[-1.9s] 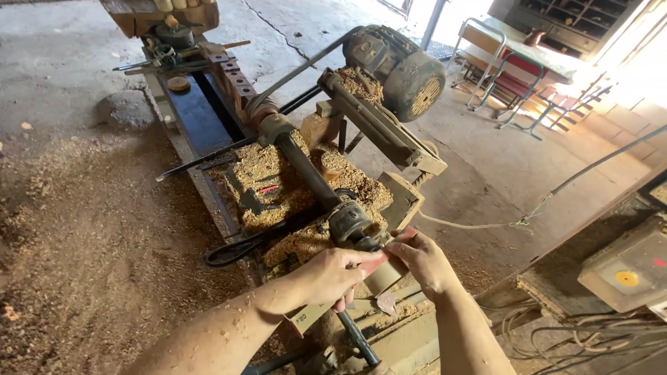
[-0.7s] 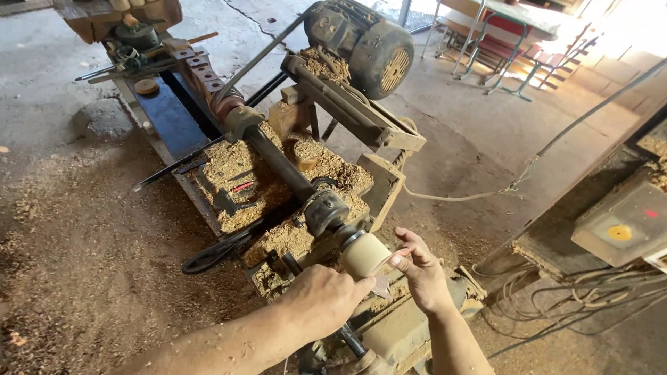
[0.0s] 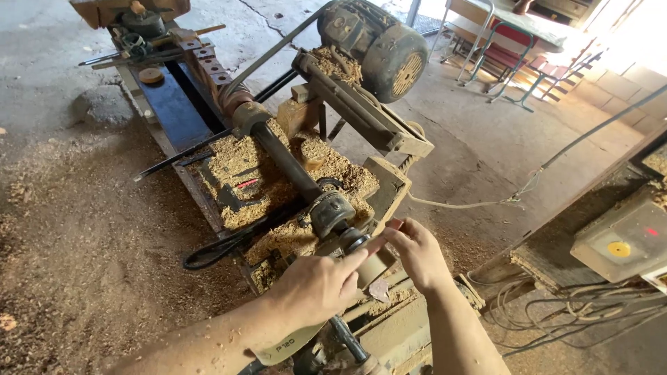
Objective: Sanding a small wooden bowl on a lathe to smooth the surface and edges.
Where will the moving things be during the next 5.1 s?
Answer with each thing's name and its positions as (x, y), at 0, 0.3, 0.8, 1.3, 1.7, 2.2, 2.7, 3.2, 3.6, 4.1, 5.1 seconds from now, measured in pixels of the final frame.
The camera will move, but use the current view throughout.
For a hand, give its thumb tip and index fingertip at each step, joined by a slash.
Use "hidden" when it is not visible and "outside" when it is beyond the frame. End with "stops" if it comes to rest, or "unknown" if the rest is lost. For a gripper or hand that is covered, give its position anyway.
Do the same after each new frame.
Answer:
red sandpaper strip: (344, 286) (344, 273) (356, 277) (382, 273) (376, 281) (257, 311) (241, 337) (290, 300) (299, 300) stops
left hand: (357, 275)/(365, 251) (347, 262)/(354, 242) (361, 290)/(369, 257) (369, 288)/(384, 286) (370, 301)/(384, 294) (216, 358)/(239, 343) (244, 309)/(258, 308) (291, 290)/(288, 287) (281, 310)/(290, 284) outside/(216, 353) unknown
right hand: (391, 229)/(386, 238) (379, 223)/(382, 234) (392, 237)/(390, 240) (405, 260)/(408, 258) (408, 271)/(409, 268) (361, 366)/(370, 360) (334, 369)/(359, 359) (344, 368)/(364, 360) (344, 374)/(374, 364) outside/(369, 373) (342, 374)/outside

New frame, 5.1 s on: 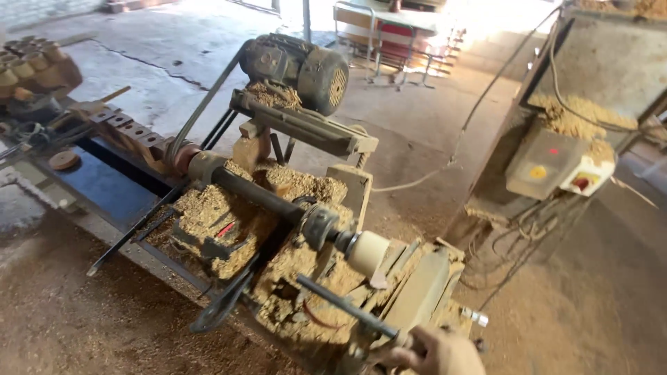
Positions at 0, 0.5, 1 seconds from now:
right hand: (392, 355)/(420, 352) (395, 346)/(413, 339) (421, 322)/(416, 323)

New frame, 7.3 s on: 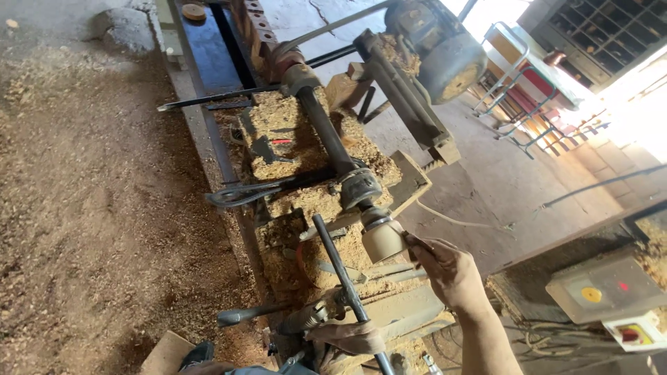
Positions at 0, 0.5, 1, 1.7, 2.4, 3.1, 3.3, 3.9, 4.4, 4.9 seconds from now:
brown sandpaper piece: (413, 242) (406, 307) (391, 282) (379, 219) (394, 223) (393, 222) (396, 221) (400, 220) (406, 229) (400, 266)
right hand: (416, 248)/(409, 258) (418, 315)/(419, 317) (378, 288)/(376, 294) (348, 248)/(378, 226) (357, 251)/(390, 235) (350, 253)/(386, 230) (350, 252)/(390, 230) (352, 254)/(390, 231) (367, 251)/(395, 237) (406, 276)/(410, 263)

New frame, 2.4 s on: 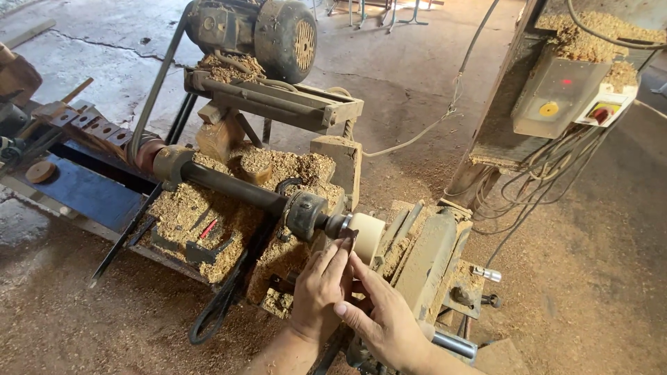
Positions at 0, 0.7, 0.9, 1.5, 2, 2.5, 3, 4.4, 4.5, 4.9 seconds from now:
brown sandpaper piece: (349, 239) (347, 238) (349, 235) (351, 231) (362, 236) (384, 268) (388, 258) (388, 255) (386, 256) (375, 261)
left hand: (352, 264)/(347, 244) (340, 260)/(342, 241) (338, 255)/(346, 237) (340, 253)/(349, 234) (354, 254)/(357, 240) (379, 281)/(374, 277) (389, 269)/(384, 272) (386, 266)/(384, 266) (386, 267)/(382, 266) (354, 259)/(355, 256)
right hand: (335, 305)/(354, 252) (332, 312)/(347, 251) (331, 311)/(350, 249) (334, 309)/(351, 249) (343, 301)/(358, 252) (394, 278)/(391, 253) (390, 258)/(390, 260) (389, 258)/(394, 260) (389, 257)/(392, 259) (410, 271)/(398, 250)

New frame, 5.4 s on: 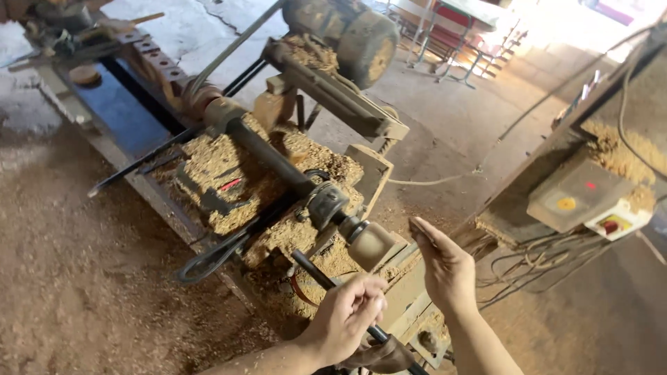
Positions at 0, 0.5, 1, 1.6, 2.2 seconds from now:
brown sandpaper piece: (416, 228) (377, 237) (367, 230) (372, 234) (383, 233)
left hand: (376, 296)/(383, 296) (329, 327)/(338, 327) (320, 349)/(334, 346) (320, 359)/(329, 356) (308, 363)/(317, 362)
right hand: (417, 241)/(415, 219) (384, 248)/(379, 229) (375, 238)/(369, 239) (381, 244)/(375, 225) (390, 239)/(385, 228)

